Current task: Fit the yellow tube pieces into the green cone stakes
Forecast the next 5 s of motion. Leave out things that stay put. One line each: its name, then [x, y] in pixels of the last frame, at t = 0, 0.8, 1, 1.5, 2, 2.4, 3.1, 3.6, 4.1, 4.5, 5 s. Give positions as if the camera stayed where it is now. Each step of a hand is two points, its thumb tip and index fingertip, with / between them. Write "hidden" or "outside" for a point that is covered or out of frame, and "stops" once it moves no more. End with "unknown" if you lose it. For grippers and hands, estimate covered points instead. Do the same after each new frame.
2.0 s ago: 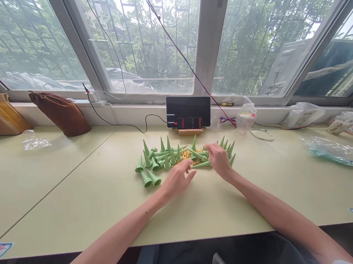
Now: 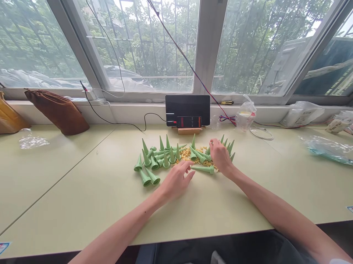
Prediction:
green cone stake: [205, 169] [205, 169] [205, 169] [195, 169] [196, 167] [196, 166] [192, 168] [190, 165] [189, 160] [191, 164] [192, 162]
left hand: [193, 171]/[195, 167] [193, 171]/[196, 168] [193, 171]/[195, 171] [188, 171]/[190, 176] [191, 173]/[191, 177] [194, 174]/[193, 170] [192, 173]/[192, 172] [190, 172]/[191, 167] [191, 168]/[189, 169] [195, 174]/[188, 174] [192, 173]/[193, 164]
right hand: [211, 144]/[210, 143] [200, 153]/[200, 154] [199, 156]/[199, 157] [194, 168]/[197, 171] [193, 165]/[193, 169] [195, 162]/[194, 164] [195, 164]/[195, 164] [194, 163]/[192, 160] [193, 163]/[190, 164] [191, 166]/[190, 165] [193, 163]/[190, 158]

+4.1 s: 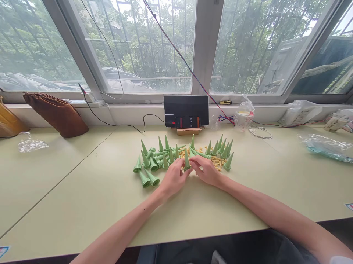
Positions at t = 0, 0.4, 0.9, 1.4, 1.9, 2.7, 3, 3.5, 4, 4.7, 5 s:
left hand: [191, 168]/[188, 169] [194, 174]/[187, 175] [192, 173]/[192, 164] [187, 165]/[183, 164] [188, 167]/[184, 166] [187, 165]/[185, 160] [187, 165]/[184, 159] [188, 166]/[185, 159] stops

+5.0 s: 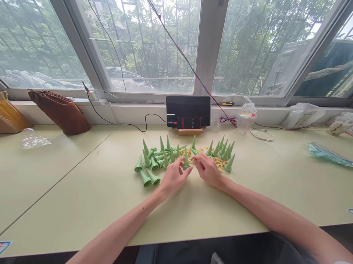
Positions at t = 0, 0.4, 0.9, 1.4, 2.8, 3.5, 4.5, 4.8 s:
right hand: [196, 161]/[192, 161] [195, 162]/[192, 161] [195, 161]/[192, 161] [196, 161]/[192, 161] [193, 165]/[192, 168] [192, 164]/[194, 169] [193, 162]/[196, 169] [193, 162]/[194, 167]

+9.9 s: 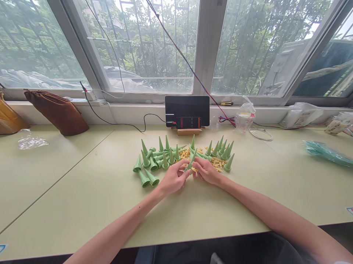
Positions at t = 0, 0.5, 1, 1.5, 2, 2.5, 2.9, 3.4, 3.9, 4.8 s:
green cone stake: [191, 161] [190, 164] [189, 165] [188, 167] [189, 166] [189, 166] [189, 168] [188, 169] stops
left hand: [192, 170]/[192, 164] [195, 174]/[194, 164] [195, 171]/[194, 165] [196, 172]/[196, 168] [196, 171]/[195, 173] stops
right hand: [192, 163]/[195, 170] [192, 162]/[190, 169] [191, 163]/[191, 170] [191, 164]/[196, 171] [190, 165]/[188, 160] [191, 164]/[188, 163] [191, 165]/[197, 172] [190, 164]/[196, 172] [190, 164]/[196, 173] [190, 164]/[197, 175]

